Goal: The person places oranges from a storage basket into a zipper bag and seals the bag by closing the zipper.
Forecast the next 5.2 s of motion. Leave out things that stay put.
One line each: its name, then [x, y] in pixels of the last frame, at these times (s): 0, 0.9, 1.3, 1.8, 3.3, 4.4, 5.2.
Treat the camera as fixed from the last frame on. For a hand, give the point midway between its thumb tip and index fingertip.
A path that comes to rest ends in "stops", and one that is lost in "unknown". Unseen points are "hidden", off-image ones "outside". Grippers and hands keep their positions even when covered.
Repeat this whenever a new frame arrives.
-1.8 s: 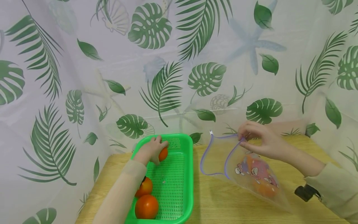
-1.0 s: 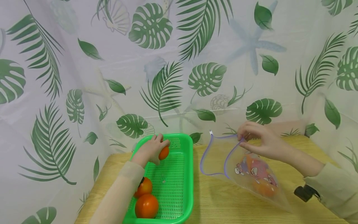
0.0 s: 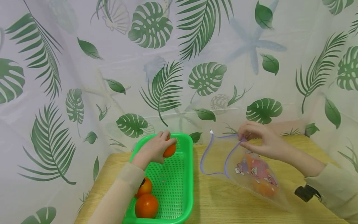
orange: [168, 149] [170, 145] [173, 145] [178, 145] [203, 146] [216, 153] [215, 159]
left hand: [176, 147] [177, 144] [180, 144] [184, 144] [207, 146] [218, 151] [219, 158]

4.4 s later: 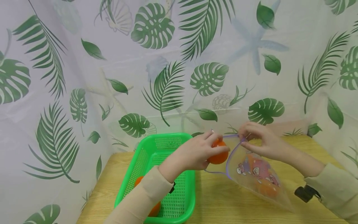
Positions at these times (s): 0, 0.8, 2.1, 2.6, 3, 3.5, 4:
orange: [218, 152] [216, 158] [242, 178] stops
left hand: [220, 151] [221, 158] [218, 161] [214, 161] [212, 161] [205, 161] [198, 162]
right hand: [241, 140] [242, 139] [241, 137] [240, 137] [242, 134] [244, 132] [244, 135]

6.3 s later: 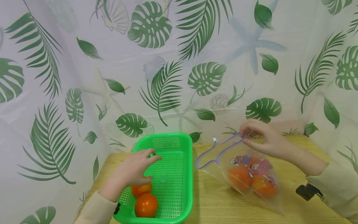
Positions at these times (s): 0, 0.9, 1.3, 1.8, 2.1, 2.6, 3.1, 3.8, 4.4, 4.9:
orange: [142, 188] [142, 188] [142, 188] [142, 188] [142, 188] [142, 188] [143, 191] [146, 184] [147, 178] [149, 174]
left hand: [165, 163] [154, 170] [153, 177] [153, 179] [151, 180] [150, 182] [152, 184] [155, 180] [156, 174] [158, 171]

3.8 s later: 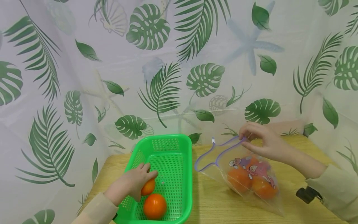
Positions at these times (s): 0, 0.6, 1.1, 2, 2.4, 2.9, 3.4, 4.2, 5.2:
orange: [146, 185] [147, 180] [149, 176] [160, 170] [165, 168] [169, 165] [176, 161] [186, 156] [201, 151]
left hand: [155, 181] [156, 175] [158, 172] [168, 166] [172, 164] [176, 162] [182, 159] [191, 153] [205, 150]

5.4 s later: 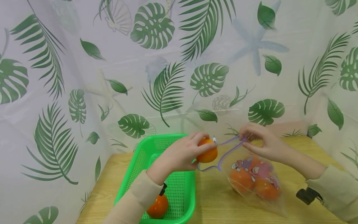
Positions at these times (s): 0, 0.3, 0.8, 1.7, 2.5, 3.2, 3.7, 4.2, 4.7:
orange: [206, 151] [212, 153] [220, 156] [226, 176] stops
left hand: [210, 150] [216, 152] [223, 155] [226, 156] [217, 159] [206, 159] [196, 164] [186, 167] [179, 169]

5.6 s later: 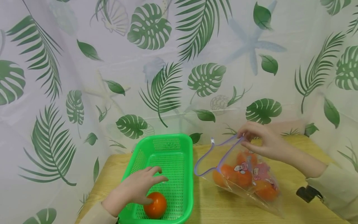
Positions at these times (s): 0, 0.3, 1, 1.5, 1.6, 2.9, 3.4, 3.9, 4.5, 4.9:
orange: [155, 205] [155, 205] [155, 207] [155, 207] [155, 207] [161, 193] [166, 185] [174, 178] [184, 171] [191, 165]
left hand: [168, 183] [165, 189] [166, 201] [164, 202] [164, 202] [169, 190] [174, 182] [182, 175] [190, 168] [197, 163]

